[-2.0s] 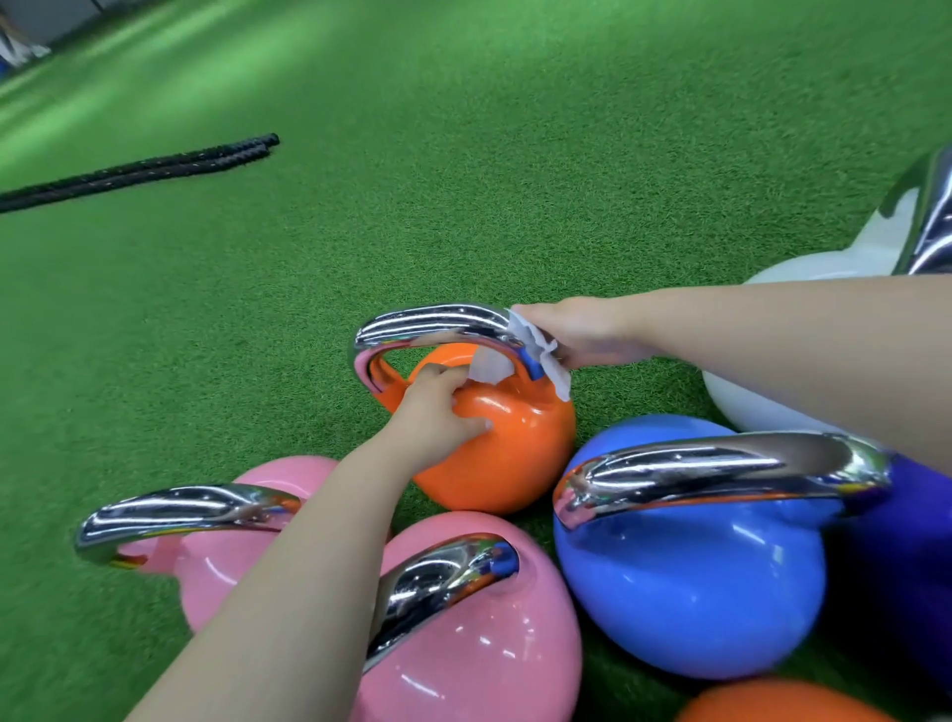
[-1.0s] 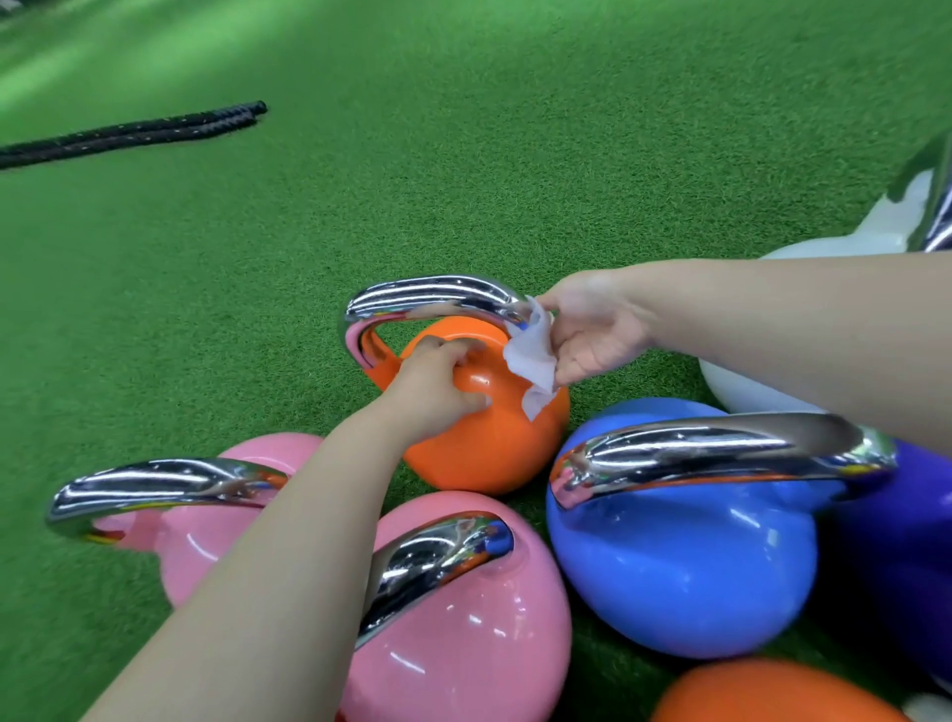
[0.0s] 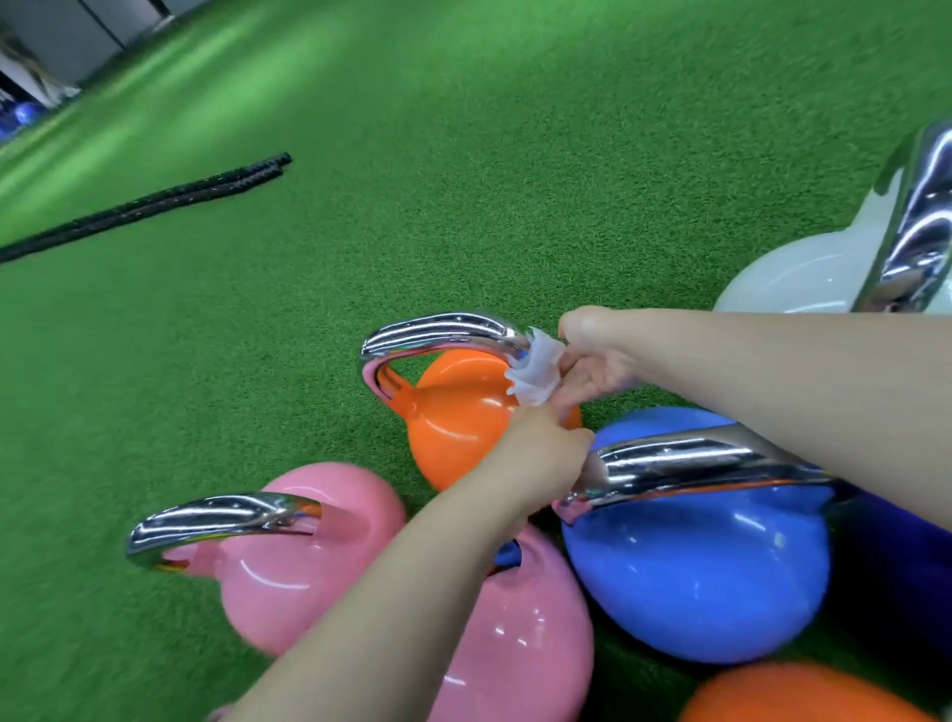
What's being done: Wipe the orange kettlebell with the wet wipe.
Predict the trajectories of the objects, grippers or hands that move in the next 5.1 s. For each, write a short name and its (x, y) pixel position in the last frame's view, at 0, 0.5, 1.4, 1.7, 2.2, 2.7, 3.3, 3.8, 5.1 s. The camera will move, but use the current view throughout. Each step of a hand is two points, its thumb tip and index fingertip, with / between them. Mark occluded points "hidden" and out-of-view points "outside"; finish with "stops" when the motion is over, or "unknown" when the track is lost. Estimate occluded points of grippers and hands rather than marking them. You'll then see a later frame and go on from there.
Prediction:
white wet wipe: (534, 369) (535, 371) (528, 365) (515, 352) (520, 353) (478, 341) (522, 349) (510, 344) (532, 369)
orange kettlebell with chrome handle: (476, 409) (476, 409) (476, 409) (476, 409) (476, 409) (476, 409) (476, 409) (476, 409) (496, 419)
left hand: (580, 435)/(592, 425) (530, 414)/(529, 379) (530, 415)/(532, 391) (571, 395)/(544, 352) (546, 389)/(548, 349) (517, 361)/(498, 345) (546, 376)/(532, 359) (539, 356)/(526, 350) (486, 365)/(495, 366)
right hand: (564, 344)/(550, 386) (565, 352)/(557, 387) (522, 303)/(500, 321) (552, 353)/(540, 368) (539, 370)/(535, 372) (499, 355)/(474, 303) (542, 377)/(539, 330) (517, 388)/(532, 357) (583, 349)/(576, 312)

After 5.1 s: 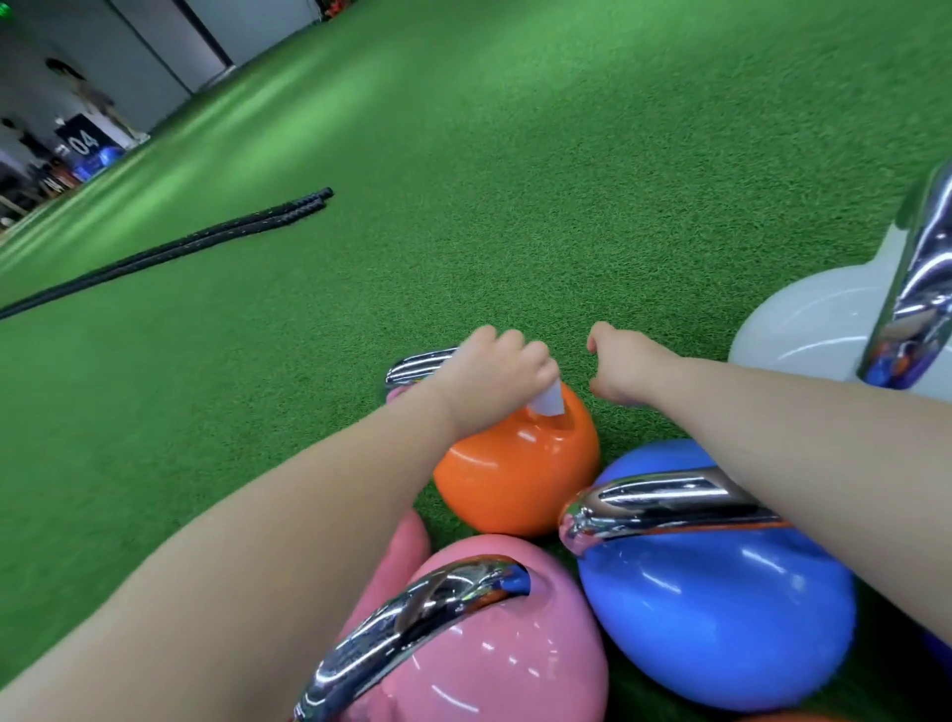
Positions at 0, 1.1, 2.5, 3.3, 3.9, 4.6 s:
white wet wipe: (547, 399) (415, 413) (438, 458) (444, 472) (439, 472) (447, 472)
left hand: (503, 395)/(512, 395) (432, 426)/(425, 415) (467, 512)/(453, 458) (453, 524)/(477, 468) (449, 492)/(462, 454) (456, 517)/(470, 460)
right hand: (600, 380)/(594, 343) (520, 344)/(519, 307) (473, 489)/(472, 485) (454, 454)/(447, 452) (459, 458)/(449, 473) (465, 471)/(451, 448)

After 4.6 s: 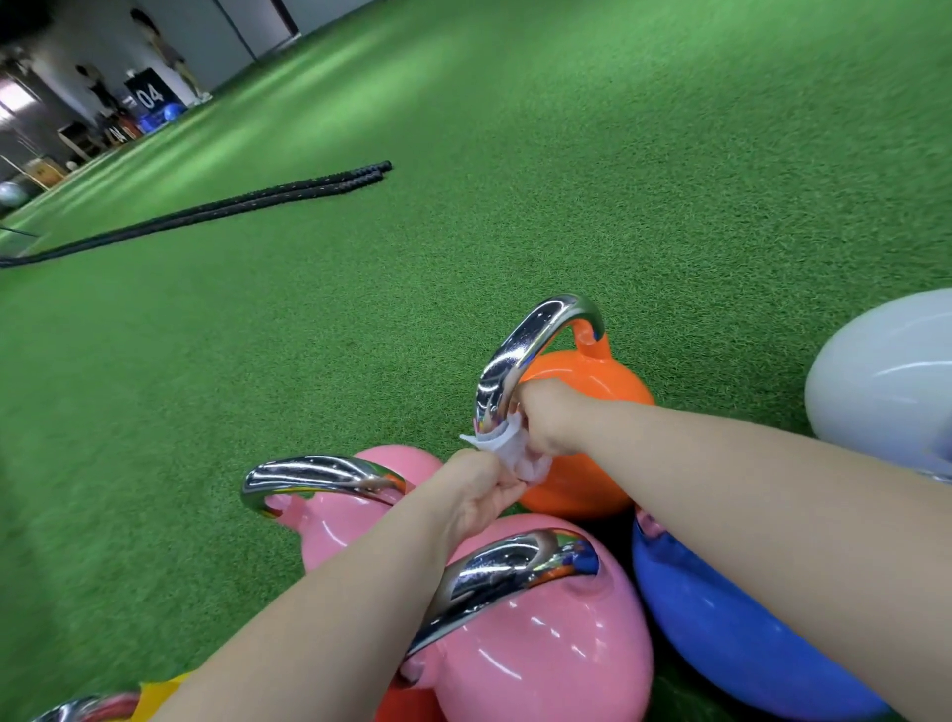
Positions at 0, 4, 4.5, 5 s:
white wet wipe: (509, 445) hidden (538, 322) (525, 304)
orange kettlebell with chrome handle: (574, 417) hidden (562, 421) (596, 426)

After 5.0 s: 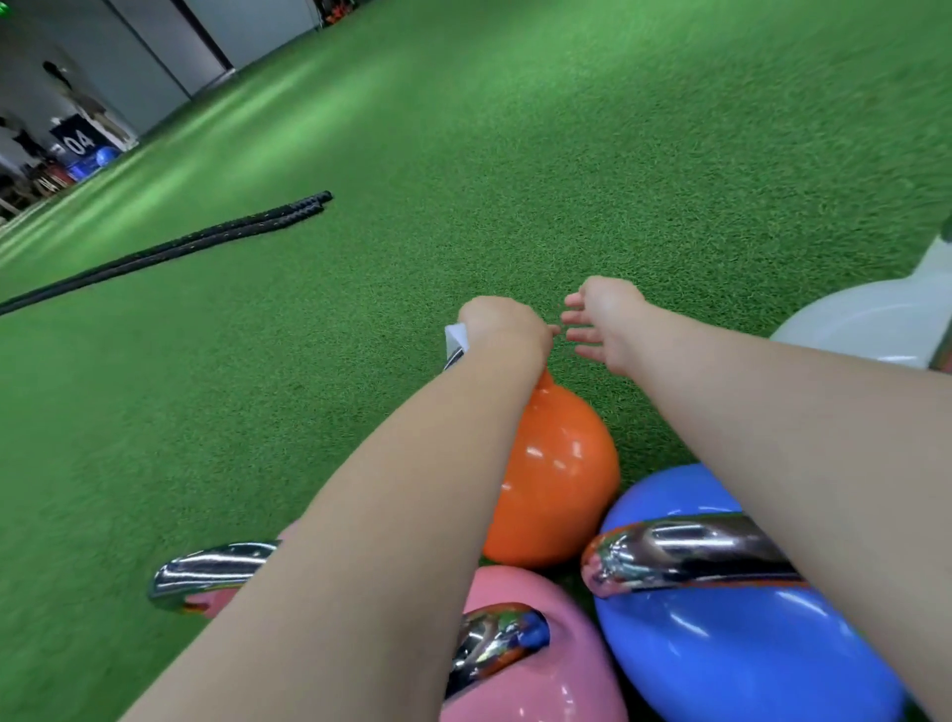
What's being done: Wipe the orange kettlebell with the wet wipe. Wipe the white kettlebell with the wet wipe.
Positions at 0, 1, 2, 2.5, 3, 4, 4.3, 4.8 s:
white wet wipe: (457, 339) (501, 349) hidden hidden (528, 353) (442, 520) (625, 416) outside
orange kettlebell with chrome handle: (544, 462) (518, 453) hidden hidden (526, 455) (535, 459) stops
left hand: (534, 355)/(540, 325) (474, 324)/(462, 325) unknown
right hand: (581, 299)/(559, 306) (485, 303)/(483, 334) (592, 332)/(575, 364) (592, 334)/(573, 356) (543, 286)/(529, 329) (661, 375)/(649, 446) (680, 348)/(666, 412) (919, 260)/(885, 272)

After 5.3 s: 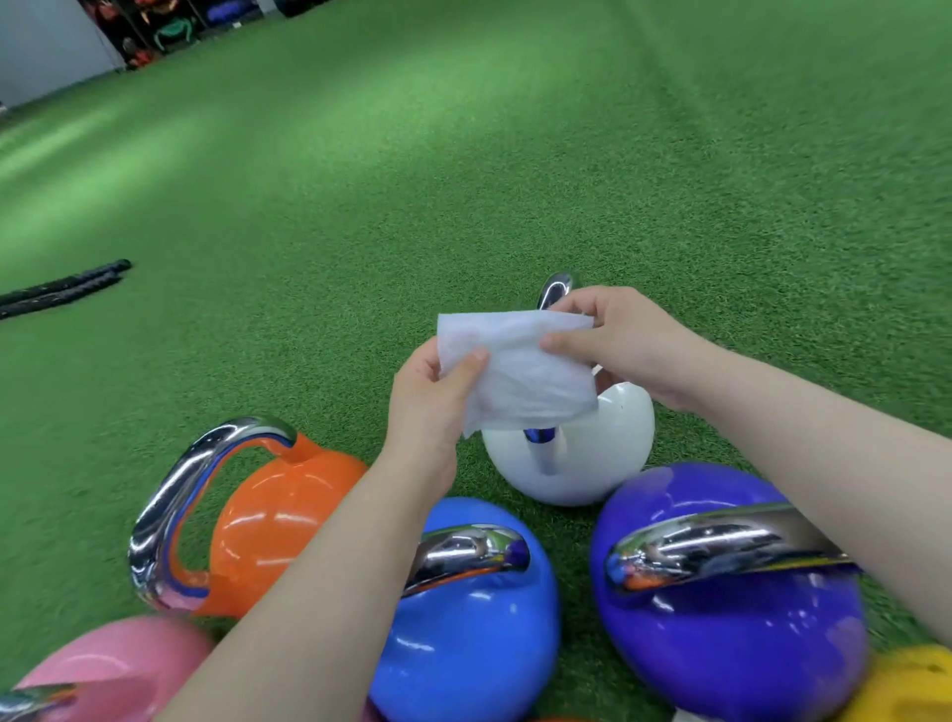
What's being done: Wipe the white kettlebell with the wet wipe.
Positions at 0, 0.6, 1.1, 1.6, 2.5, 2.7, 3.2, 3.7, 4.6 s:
white wet wipe: (518, 369) (552, 340) (546, 353) (542, 396) (558, 454) (558, 451) (544, 446) (546, 450) (541, 427)
left hand: (482, 350)/(487, 342) (554, 337)/(537, 350) (560, 350)/(530, 354) (555, 401)/(535, 389) (601, 484)/(524, 445) (584, 481)/(537, 427) (561, 455)/(549, 458) (554, 463)/(539, 452) (553, 426)/(534, 405)
right hand: (538, 344)/(535, 337) (562, 353)/(564, 340) (589, 340)/(578, 351) (589, 398)/(578, 405) (598, 426)/(552, 428) (595, 432)/(538, 429) (545, 439)/(549, 422) (556, 442)/(538, 392) (550, 390)/(570, 394)

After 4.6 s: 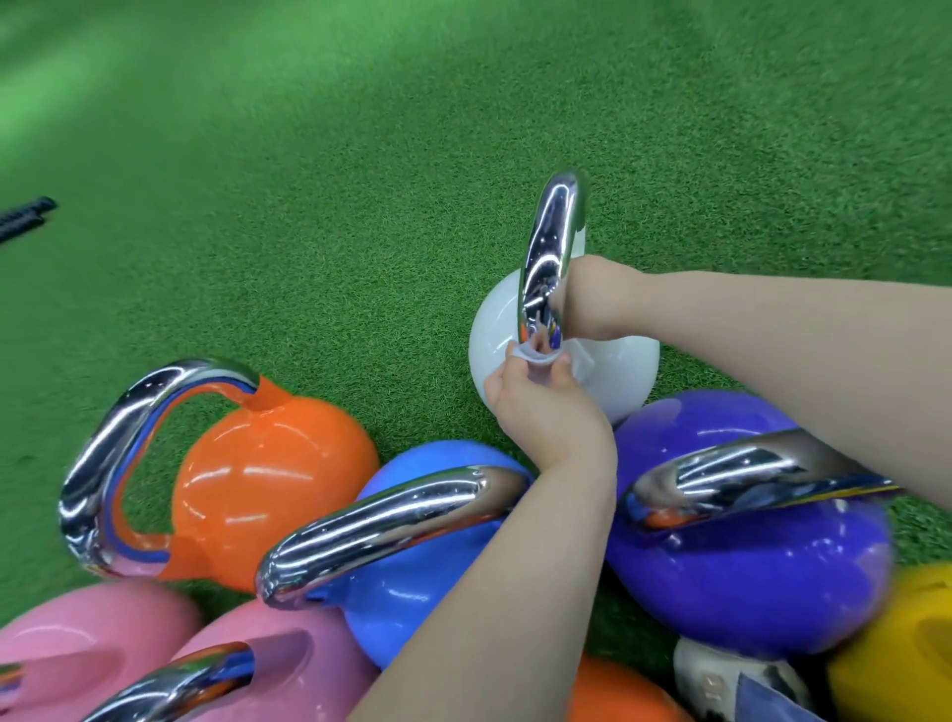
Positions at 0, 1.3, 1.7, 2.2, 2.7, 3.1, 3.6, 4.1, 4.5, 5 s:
white wet wipe: (541, 359) (535, 271) (531, 305) (533, 288) (536, 243) (536, 303) (541, 294) (565, 292) (554, 278) (551, 294)
left hand: (556, 356)/(534, 334) (495, 335)/(501, 326) (504, 335)/(513, 332) (491, 323)/(504, 314) (466, 253)/(484, 257) (519, 276)/(497, 267) (505, 309)/(522, 282) (533, 313)/(540, 290) (567, 249)/(532, 256) (548, 245)/(569, 278)
right hand: (550, 318)/(574, 320) (520, 220)/(514, 244) (530, 241)/(525, 269) (522, 237)/(509, 268) (523, 204)/(523, 240) (478, 279)/(498, 294) (551, 299)/(524, 296) (559, 301)/(568, 278) (574, 305)/(559, 285) (609, 306)/(574, 285)

